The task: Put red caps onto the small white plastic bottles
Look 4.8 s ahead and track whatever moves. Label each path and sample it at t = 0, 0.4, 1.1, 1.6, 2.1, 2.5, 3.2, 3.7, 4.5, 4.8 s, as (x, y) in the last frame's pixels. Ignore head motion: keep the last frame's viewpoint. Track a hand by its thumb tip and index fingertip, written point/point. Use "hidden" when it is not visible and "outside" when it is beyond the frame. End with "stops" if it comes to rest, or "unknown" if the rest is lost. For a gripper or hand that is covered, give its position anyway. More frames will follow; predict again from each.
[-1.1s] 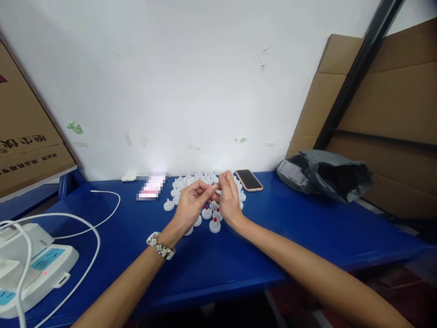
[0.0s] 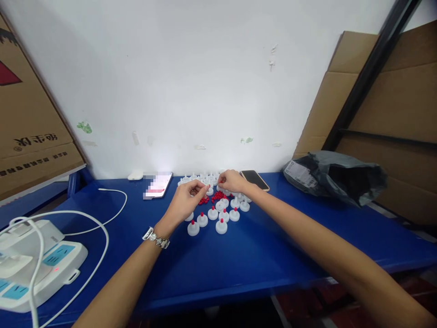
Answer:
white plastic nozzle top: hidden hidden (227, 183) (226, 186) (227, 186) (224, 188) (223, 186) (214, 191) hidden hidden
left hand: (210, 187)/(208, 193) (210, 187)/(209, 193) (213, 200)/(215, 202) (213, 198)/(213, 201) (218, 189)/(217, 191) (218, 184)/(216, 186) (220, 185)/(217, 187) (212, 185)/(212, 187) (218, 199)/(217, 201) (229, 190)/(229, 192)
right hand: (219, 186)/(219, 185) (226, 188)/(228, 188) (229, 174)/(226, 184) (224, 180)/(227, 183) (227, 175)/(227, 183) (228, 177)/(225, 186) (225, 178)/(224, 189) (216, 187)/(214, 187) (237, 187)/(237, 189) (239, 178)/(237, 177)

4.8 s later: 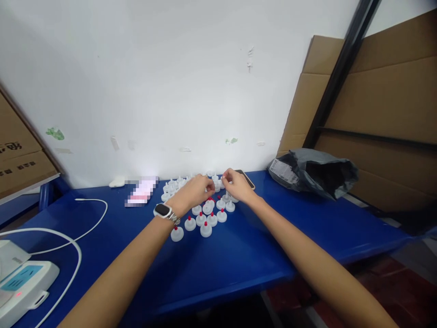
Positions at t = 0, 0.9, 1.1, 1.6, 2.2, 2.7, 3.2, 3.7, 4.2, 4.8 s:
white plastic nozzle top: (222, 181) (224, 179) (223, 180) (210, 191) (210, 194) (209, 192) (215, 189) (217, 194) stops
small red cap: hidden hidden hidden (201, 189) (205, 190) (206, 188) (213, 183) (217, 189) stops
left hand: (213, 193)/(214, 195) (217, 196)/(218, 197) (217, 194)/(218, 195) (202, 190)/(200, 191) (205, 192)/(204, 193) (205, 189)/(204, 189) (202, 183)/(203, 189) (209, 187)/(207, 195) (210, 197)/(210, 197) (205, 198)/(205, 199)
right hand: (224, 180)/(222, 179) (226, 170)/(219, 175) (225, 172)/(219, 177) (211, 176)/(210, 191) (214, 178)/(211, 189) (211, 176)/(209, 188) (214, 185)/(215, 186) (217, 186)/(219, 186) (218, 178)/(218, 180) (215, 177)/(211, 182)

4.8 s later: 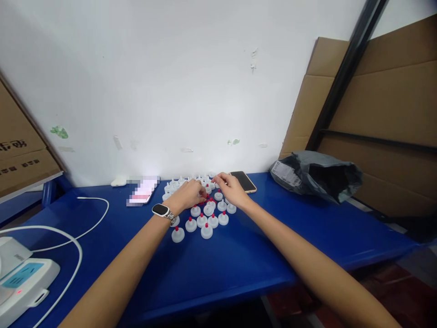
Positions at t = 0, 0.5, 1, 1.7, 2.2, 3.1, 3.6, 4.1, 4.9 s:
white plastic nozzle top: (216, 181) (208, 188) (215, 192) (215, 196) (220, 185) hidden hidden hidden hidden
small red cap: hidden hidden (206, 194) (212, 195) (218, 178) hidden hidden hidden hidden
left hand: (206, 199)/(206, 199) (202, 199)/(200, 200) (207, 196)/(205, 195) (212, 199)/(209, 199) (203, 190)/(202, 192) (204, 197)/(202, 201) (200, 203)/(198, 203) (200, 204)/(199, 205) (205, 195)/(203, 193)
right hand: (217, 177)/(213, 183) (209, 185)/(207, 192) (213, 179)/(217, 187) (210, 182)/(214, 191) (216, 182)/(218, 181) (213, 184)/(215, 184) stops

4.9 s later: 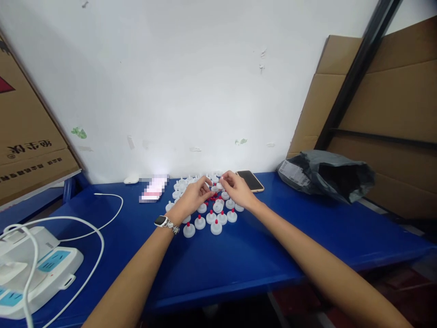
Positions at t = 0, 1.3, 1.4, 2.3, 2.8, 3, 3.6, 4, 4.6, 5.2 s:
white plastic nozzle top: hidden hidden hidden hidden (218, 172) (219, 174) (222, 186) (223, 190) (222, 189) (219, 189)
small red cap: (210, 189) (219, 183) (217, 177) hidden hidden hidden hidden hidden hidden hidden
left hand: (215, 192)/(213, 190) (219, 182)/(220, 183) (213, 177)/(213, 177) (215, 196)/(211, 203) (209, 193)/(209, 197) (208, 197)/(208, 199) (205, 201)/(206, 204) (217, 189)/(217, 190) (221, 188)/(217, 189) (217, 182)/(215, 182)
right hand: (222, 180)/(221, 182) (220, 174)/(220, 180) (219, 173)/(221, 177) (218, 178)/(219, 179) (216, 172)/(217, 171) (221, 171)/(219, 171) (222, 177)/(220, 186) (224, 177)/(220, 189) (223, 177)/(218, 187) (219, 178)/(217, 185)

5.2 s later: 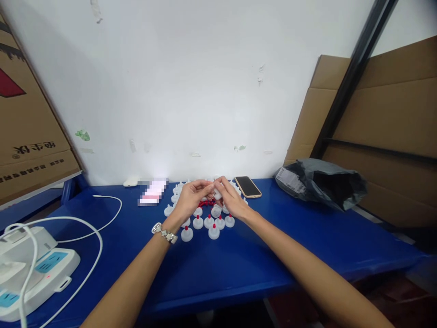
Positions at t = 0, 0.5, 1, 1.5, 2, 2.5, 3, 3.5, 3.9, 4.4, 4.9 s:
white plastic nozzle top: hidden hidden hidden (211, 182) (211, 179) (217, 184) (217, 192) (219, 190) (218, 189) (206, 203) hidden
small red cap: (214, 186) (221, 178) hidden hidden hidden hidden hidden hidden hidden hidden hidden
small red cap: hidden hidden hidden hidden hidden hidden (213, 188) (216, 187) (218, 185) (207, 195) hidden
left hand: (216, 187)/(214, 187) (210, 197)/(207, 203) (208, 199)/(204, 204) (202, 196)/(202, 201) (204, 203)/(206, 204) (208, 198)/(207, 201) (213, 189)/(215, 191) (216, 188)/(219, 188) (218, 189)/(220, 190) (209, 196)/(209, 200) (187, 201)/(185, 201)
right hand: (218, 182)/(216, 189) (220, 179)/(222, 181) (216, 181)/(216, 182) (209, 180)/(211, 180) (214, 174)/(212, 175) (220, 177)/(215, 185) (219, 178)/(215, 187) (222, 176)/(218, 185) (221, 175)/(217, 185) (206, 200)/(207, 200) (207, 207)/(209, 208)

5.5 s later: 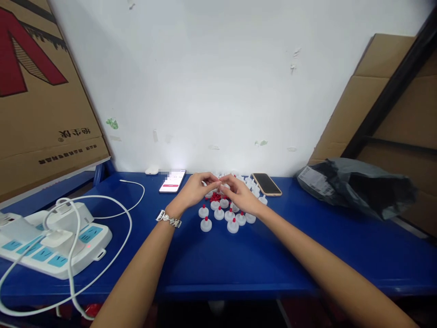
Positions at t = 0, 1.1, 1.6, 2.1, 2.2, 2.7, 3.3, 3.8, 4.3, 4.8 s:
white plastic nozzle top: (222, 185) (229, 185) (229, 185) (232, 185) (232, 185) (236, 184) (238, 184) (224, 185) hidden hidden
white plastic nozzle top: hidden hidden hidden hidden hidden hidden hidden hidden (213, 193) (222, 188)
left hand: (221, 182)/(220, 185) (217, 196)/(217, 198) (217, 196)/(218, 198) (229, 180)/(228, 182) (229, 180)/(228, 180) (230, 180)/(230, 179) (234, 183)/(234, 182) (222, 184)/(221, 185) (207, 198)/(205, 198) (205, 199)/(206, 200)
right hand: (222, 185)/(218, 183) (228, 182)/(226, 187) (229, 182)/(227, 188) unknown

